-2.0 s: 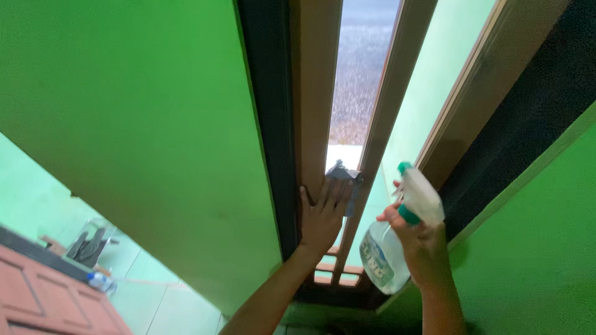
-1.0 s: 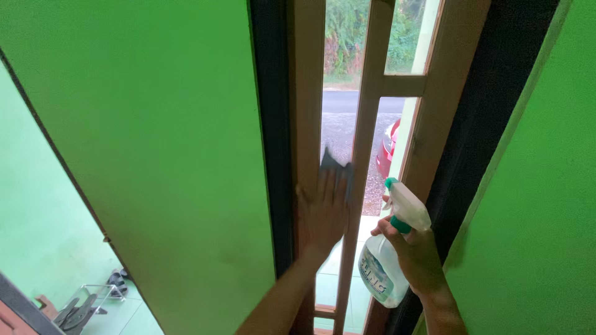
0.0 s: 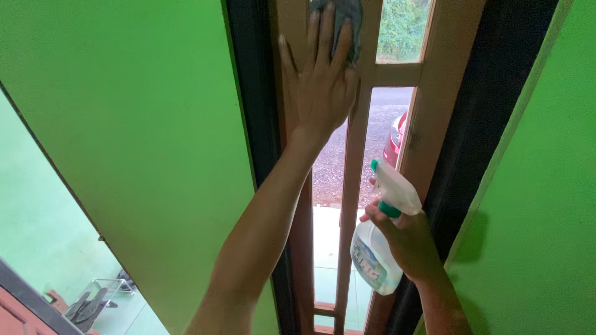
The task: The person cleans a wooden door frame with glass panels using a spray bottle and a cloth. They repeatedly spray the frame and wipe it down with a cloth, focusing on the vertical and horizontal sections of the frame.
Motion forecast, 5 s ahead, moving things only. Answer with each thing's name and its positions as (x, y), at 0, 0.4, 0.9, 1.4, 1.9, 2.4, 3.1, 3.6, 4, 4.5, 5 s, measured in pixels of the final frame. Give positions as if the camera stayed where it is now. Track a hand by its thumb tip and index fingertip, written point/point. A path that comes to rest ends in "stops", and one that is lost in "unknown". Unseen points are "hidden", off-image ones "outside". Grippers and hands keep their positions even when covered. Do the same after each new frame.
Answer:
gray cleaning cloth: (336, 20) (336, 95) (331, 190) (330, 218) (336, 179) (336, 125) (332, 150) (334, 185) (327, 235) (328, 252) (327, 250)
clear spray bottle with green nozzle: (382, 233) (380, 224) (389, 253) (383, 265) (377, 265) (381, 265) (381, 276) (381, 279) (375, 278) (375, 282) (372, 290)
left hand: (347, 75)/(343, 34) (351, 141)/(348, 106) (339, 213)/(337, 185) (341, 241)/(338, 217) (345, 209)/(340, 184) (345, 176)/(340, 143) (336, 195)/(335, 169) (339, 226)/(337, 198) (341, 260)/(335, 233) (339, 276)/(334, 250) (340, 274)/(333, 247)
right hand: (368, 209)/(373, 189) (370, 199)/(374, 174) (380, 226)/(385, 202) (374, 243)/(380, 218) (371, 246)/(377, 220) (374, 249)/(377, 231) (374, 258)/(379, 234) (372, 259)/(379, 235) (369, 258)/(373, 235) (368, 263)/(373, 242) (366, 268)/(370, 249)

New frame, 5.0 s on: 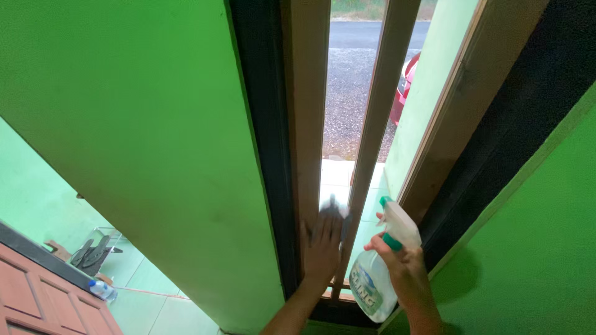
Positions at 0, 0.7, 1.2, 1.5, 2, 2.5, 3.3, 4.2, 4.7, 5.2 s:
gray cleaning cloth: (332, 215) (333, 213) (330, 220) (335, 178) (336, 187) (335, 202) (334, 232) (337, 216) (342, 156) (350, 132)
clear spray bottle with green nozzle: (380, 263) (379, 265) (382, 266) (379, 263) (378, 264) (377, 267) (378, 273) (375, 279) (381, 272) (383, 270)
left hand: (345, 239)/(339, 212) (344, 237)/(338, 211) (344, 243)/(336, 217) (347, 211)/(339, 186) (362, 221)/(341, 190) (364, 230)/(340, 205) (340, 257)/(338, 232) (343, 237)/(340, 217) (349, 194)/(346, 164) (353, 183)/(350, 156)
right hand: (376, 242)/(380, 218) (372, 242)/(378, 220) (376, 244)/(382, 222) (375, 242)/(383, 218) (375, 242)/(384, 216) (375, 245)/(383, 218) (373, 250)/(377, 228) (372, 256)/(376, 234) (376, 250)/(383, 227) (376, 247)/(381, 223)

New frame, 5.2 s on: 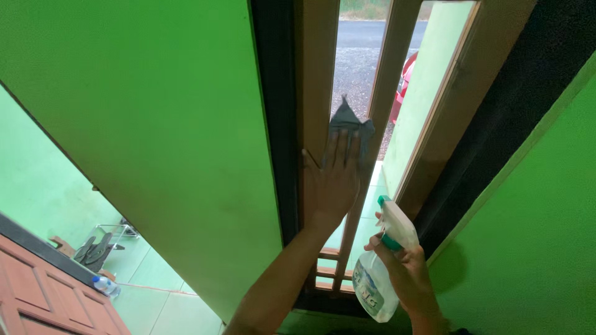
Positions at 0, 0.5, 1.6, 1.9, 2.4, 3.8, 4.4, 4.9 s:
gray cleaning cloth: (349, 128) (349, 127) (351, 125) (336, 197) (337, 184) (355, 71) (346, 133) (336, 183)
clear spray bottle with green nozzle: (382, 263) (382, 256) (382, 241) (382, 238) (384, 243) (384, 231) (384, 240) (377, 248)
left hand: (352, 179)/(349, 152) (350, 174)/(349, 144) (347, 175)/(350, 145) (348, 224)/(343, 197) (347, 212)/(343, 183) (365, 127)/(361, 85) (349, 174)/(347, 146) (343, 210)/(341, 189)
right hand: (375, 241)/(380, 218) (375, 234)/(381, 211) (374, 222)/(380, 195) (374, 219)/(380, 193) (375, 221)/(381, 194) (377, 208)/(384, 179) (380, 219)/(387, 196) (371, 226)/(378, 202)

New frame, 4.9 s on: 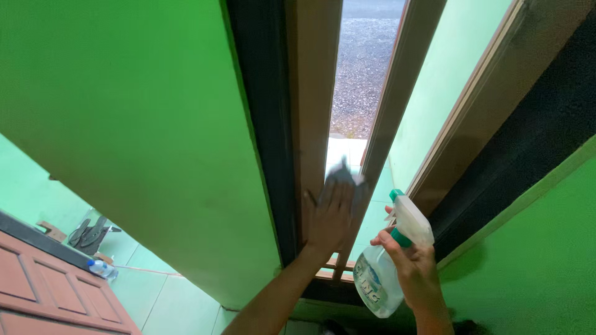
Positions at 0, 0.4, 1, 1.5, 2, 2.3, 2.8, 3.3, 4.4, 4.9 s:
gray cleaning cloth: (343, 182) (336, 227) (333, 221) (338, 220) (355, 146) (361, 129) (357, 128) (358, 127) (336, 191) (249, 246)
clear spray bottle with green nozzle: (387, 259) (377, 266) (379, 268) (383, 261) (389, 252) (394, 244) (402, 242) (405, 247) (387, 269) (294, 283)
left hand: (349, 212)/(347, 190) (342, 244)/(341, 226) (343, 243)/(339, 223) (345, 242)/(346, 216) (360, 183)/(361, 150) (369, 172)/(365, 134) (367, 166)/(364, 130) (367, 164)/(367, 128) (318, 192)/(336, 179) (215, 261)/(247, 234)
right hand: (382, 235)/(389, 208) (371, 242)/(377, 219) (372, 245)/(377, 224) (375, 240)/(384, 215) (385, 229)/(389, 202) (388, 221)/(399, 189) (395, 219)/(398, 191) (398, 226)/(403, 199) (384, 246)/(392, 215) (285, 262)/(296, 225)

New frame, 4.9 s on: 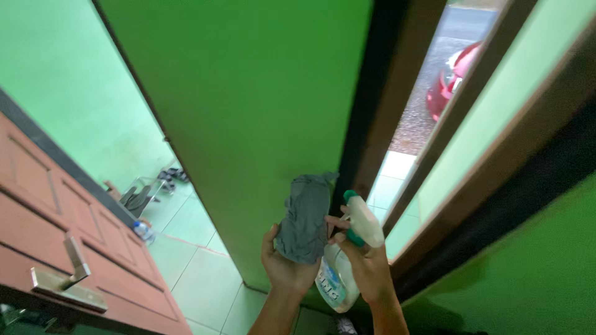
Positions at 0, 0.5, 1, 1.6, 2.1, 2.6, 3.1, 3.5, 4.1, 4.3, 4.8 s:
gray cleaning cloth: (304, 219) (221, 244) (172, 269) (199, 253) (340, 193) (457, 76) (500, 43) (515, 26) (494, 46) (437, 138) (431, 140)
clear spray bottle with green nozzle: (345, 256) (265, 265) (221, 279) (252, 267) (364, 253) (452, 235) (472, 219) (483, 206) (482, 205) (484, 213) (480, 218)
left hand: (274, 227)/(302, 208) (195, 262)/(217, 236) (145, 296)/(168, 264) (179, 281)/(197, 247) (338, 234)/(338, 196) (471, 135)/(455, 79) (517, 84)/(492, 23) (531, 54)/(507, 9) (504, 84)/(484, 31) (445, 170)/(444, 131) (436, 166)/(443, 134)
right hand: (339, 236)/(350, 205) (250, 246)/(254, 219) (202, 266)/(202, 237) (239, 247)/(239, 223) (361, 234)/(368, 208) (457, 215)/(468, 189) (473, 195)/(476, 171) (484, 184)/(495, 158) (481, 180)/(489, 156) (483, 191)/(493, 165) (481, 197)/(490, 170)

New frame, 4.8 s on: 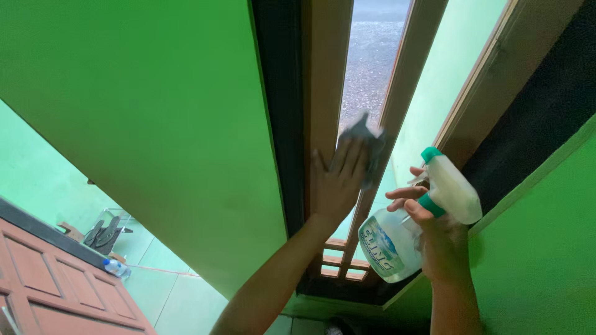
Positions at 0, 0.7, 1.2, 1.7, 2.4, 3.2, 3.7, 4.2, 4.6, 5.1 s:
gray cleaning cloth: (361, 144) (372, 79) (353, 95) (364, 58) (357, 142) outside outside outside outside (369, 33)
clear spray bottle with green nozzle: (410, 223) (409, 226) (408, 232) (404, 235) (401, 218) (409, 198) (405, 202) (404, 201) (408, 201) (410, 227)
left hand: (371, 170)/(370, 137) (374, 129)/(375, 94) (358, 143)/(356, 113) (365, 123)/(363, 86) (379, 169)/(369, 132) (390, 32)/outside (409, 7)/outside (399, 38)/outside (388, 61)/(385, 8) (372, 104)/(370, 62)
right hand: (405, 202)/(415, 170) (406, 202)/(412, 175) (403, 210)/(409, 182) (403, 209)/(409, 182) (395, 192)/(400, 161) (397, 175)/(404, 142) (396, 179)/(405, 145) (395, 176)/(402, 145) (402, 176)/(412, 144) (409, 202)/(414, 174)

